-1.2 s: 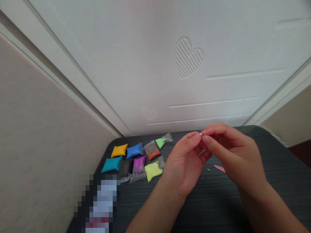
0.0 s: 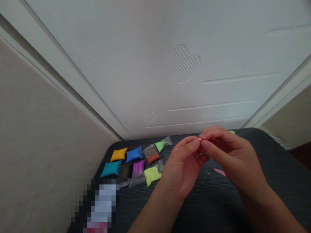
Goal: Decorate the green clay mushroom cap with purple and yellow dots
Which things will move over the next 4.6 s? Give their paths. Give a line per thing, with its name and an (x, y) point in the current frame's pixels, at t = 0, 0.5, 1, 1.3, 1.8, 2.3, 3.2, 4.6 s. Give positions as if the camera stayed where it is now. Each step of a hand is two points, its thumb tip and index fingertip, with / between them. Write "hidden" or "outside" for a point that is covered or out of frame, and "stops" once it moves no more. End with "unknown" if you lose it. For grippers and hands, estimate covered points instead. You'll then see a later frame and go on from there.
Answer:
green clay mushroom with purple dots: hidden (188, 154) (188, 154) (190, 154) (193, 144) (200, 144) (193, 134) (194, 137)
tiny yellow clay piece: (200, 139) (239, 122) (264, 117) (262, 117) (258, 118) (232, 134) (210, 152) (201, 154)
left hand: (196, 141)/(198, 141) (191, 143)/(185, 125) (187, 164)/(189, 146) (187, 161)/(189, 149) (192, 154)/(194, 139) (198, 152)/(198, 132) (202, 151)/(188, 125) (195, 148)/(186, 126)
right hand: (203, 144)/(202, 142) (239, 127)/(240, 121) (263, 122)/(268, 115) (261, 122)/(266, 115) (257, 124)/(261, 118) (235, 140)/(235, 136) (212, 156)/(213, 154) (206, 160)/(202, 157)

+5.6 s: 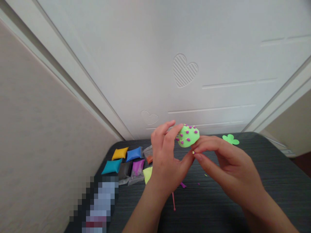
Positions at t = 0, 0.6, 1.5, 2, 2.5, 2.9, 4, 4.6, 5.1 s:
green clay mushroom with purple dots: (188, 137) (194, 145) (198, 147) (193, 144) (194, 141) (192, 140) (182, 134) (187, 137) (188, 141)
tiny yellow clay piece: (193, 152) (212, 154) (214, 154) (209, 162) (197, 161) (192, 160) (183, 148) (194, 157) (206, 148)
left hand: (190, 148)/(182, 127) (191, 151)/(187, 133) (194, 154)/(191, 135) (195, 155)/(186, 130) (194, 154)/(186, 131) (192, 153)/(184, 131) (182, 144)/(177, 126) (186, 148)/(180, 128) (186, 152)/(181, 131)
right hand: (198, 159)/(195, 155) (214, 161)/(213, 154) (216, 166)/(215, 159) (211, 170)/(211, 165) (203, 170)/(199, 164) (200, 169)/(194, 164) (187, 150)/(181, 145) (199, 160)/(195, 159) (206, 152)/(208, 151)

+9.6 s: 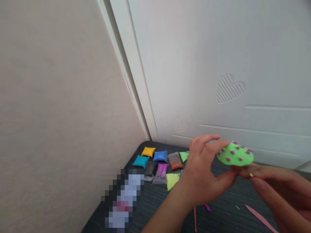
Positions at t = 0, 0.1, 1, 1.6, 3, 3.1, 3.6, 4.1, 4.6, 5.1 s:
green clay mushroom with purple dots: (236, 156) (233, 156) (245, 164) (248, 166) (249, 167) stops
left hand: (238, 172)/(230, 144) (235, 171)/(229, 144) (228, 170)/(238, 153) (230, 171)/(240, 154) (239, 176)/(241, 153) (239, 177)/(239, 153) (241, 177)/(239, 153) (242, 177)/(239, 155) stops

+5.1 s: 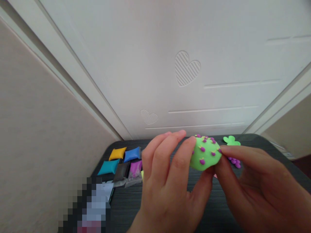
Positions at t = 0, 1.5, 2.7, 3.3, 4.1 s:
green clay mushroom with purple dots: (205, 153) (206, 159) (206, 154) (205, 153) (197, 150)
left hand: (201, 164)/(194, 141) (192, 164)/(195, 154) (197, 164)/(195, 142) (194, 163)/(198, 144) (197, 164)/(185, 135)
right hand: (217, 161)/(216, 153) (222, 170)/(218, 173) (219, 166)/(214, 162) (219, 164)/(214, 161) (199, 165)/(193, 168)

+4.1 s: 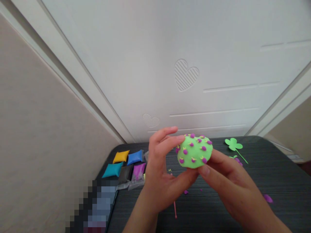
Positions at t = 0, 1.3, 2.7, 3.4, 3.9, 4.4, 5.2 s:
green clay mushroom with purple dots: (195, 152) (193, 153) (193, 158) hidden hidden (209, 148) (198, 136)
left hand: (195, 166)/(183, 139) (176, 152)/(179, 147) (181, 151)/(182, 148) (178, 144)/(181, 137) (81, 226)/(99, 207) (110, 188)/(116, 179) (183, 164)/(187, 160)
right hand: (197, 166)/(192, 169) (200, 164)/(198, 145) (202, 171)/(197, 159) unknown

